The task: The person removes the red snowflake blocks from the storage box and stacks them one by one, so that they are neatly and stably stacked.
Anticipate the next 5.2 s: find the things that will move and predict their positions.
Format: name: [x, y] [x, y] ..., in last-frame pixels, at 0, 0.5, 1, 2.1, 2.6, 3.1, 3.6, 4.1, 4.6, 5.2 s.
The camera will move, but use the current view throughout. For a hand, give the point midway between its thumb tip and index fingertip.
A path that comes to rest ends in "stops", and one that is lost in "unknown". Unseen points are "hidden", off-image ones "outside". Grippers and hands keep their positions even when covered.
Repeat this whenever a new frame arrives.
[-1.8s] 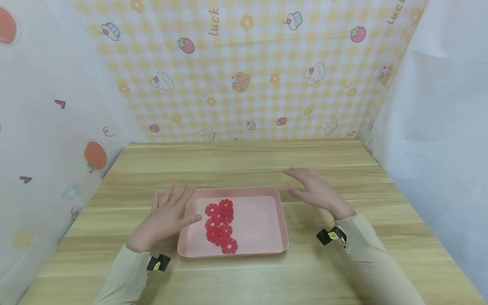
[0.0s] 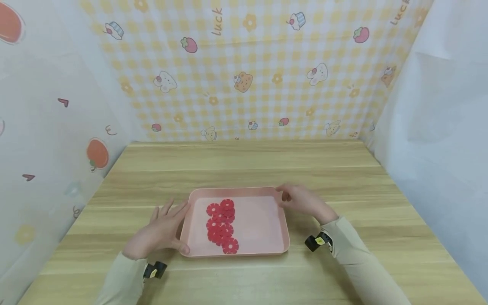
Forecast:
pink plastic tray: [235, 222] [236, 221] [239, 216] [240, 205] stops
right hand: [275, 198] [276, 202] [279, 197] [278, 189] [278, 189] [276, 189] [271, 187] [253, 184] [240, 189] [227, 193]

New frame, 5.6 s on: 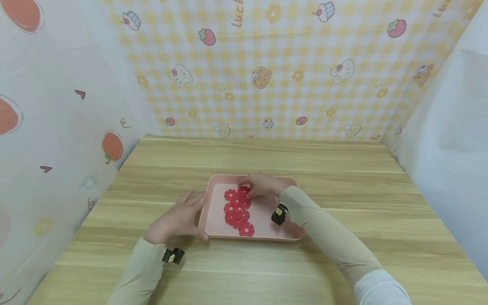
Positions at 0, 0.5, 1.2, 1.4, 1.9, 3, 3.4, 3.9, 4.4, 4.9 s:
red snowflake block: [244, 191] [244, 191] [249, 185] [254, 185] [270, 183] [312, 182] [316, 191] [315, 198] stops
right hand: [239, 194] [239, 195] [244, 191] [249, 190] [266, 186] [309, 185] [313, 194] [313, 201] stops

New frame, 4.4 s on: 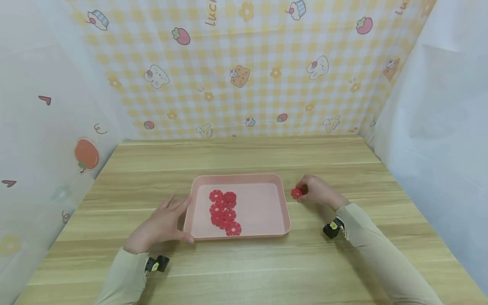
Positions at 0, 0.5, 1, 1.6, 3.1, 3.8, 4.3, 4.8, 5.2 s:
red snowflake block: [230, 197] [230, 197] [230, 197] [230, 197] [230, 197] [229, 197] [232, 194] [243, 184] [255, 180]
right hand: [296, 196] [295, 195] [290, 185] [272, 183] [225, 199] [225, 200] [229, 199] [239, 188] [251, 183]

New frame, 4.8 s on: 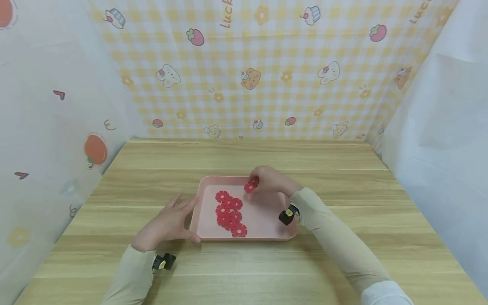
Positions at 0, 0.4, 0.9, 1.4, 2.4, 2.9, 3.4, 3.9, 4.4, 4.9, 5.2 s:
red snowflake block: [251, 186] [263, 183] [283, 182] [299, 184] [305, 196] stops
right hand: [247, 190] [259, 185] [279, 185] [296, 187] [303, 199] [303, 200] [301, 197] [300, 192] [291, 188] [275, 189] [269, 192]

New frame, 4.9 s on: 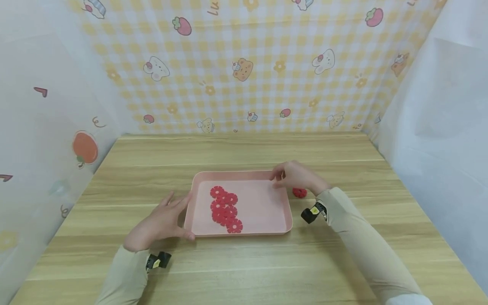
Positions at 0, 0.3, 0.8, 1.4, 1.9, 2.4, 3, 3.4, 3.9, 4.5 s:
red snowflake block: [231, 198] [231, 198] [231, 198] [231, 198] [230, 199] [231, 199] [235, 194] [244, 187] [257, 183] [280, 181]
right hand: [270, 184] [263, 187] [246, 194] [228, 200] [227, 202] [226, 201] [231, 197] [240, 190] [254, 185] [277, 185]

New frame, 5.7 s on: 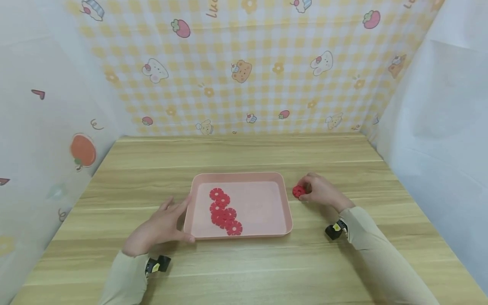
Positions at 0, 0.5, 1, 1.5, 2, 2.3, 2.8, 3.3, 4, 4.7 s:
right hand: [298, 195] [297, 192] [289, 187] [276, 183] [261, 186] [248, 190] [231, 201] [221, 201] [219, 203] [223, 202]

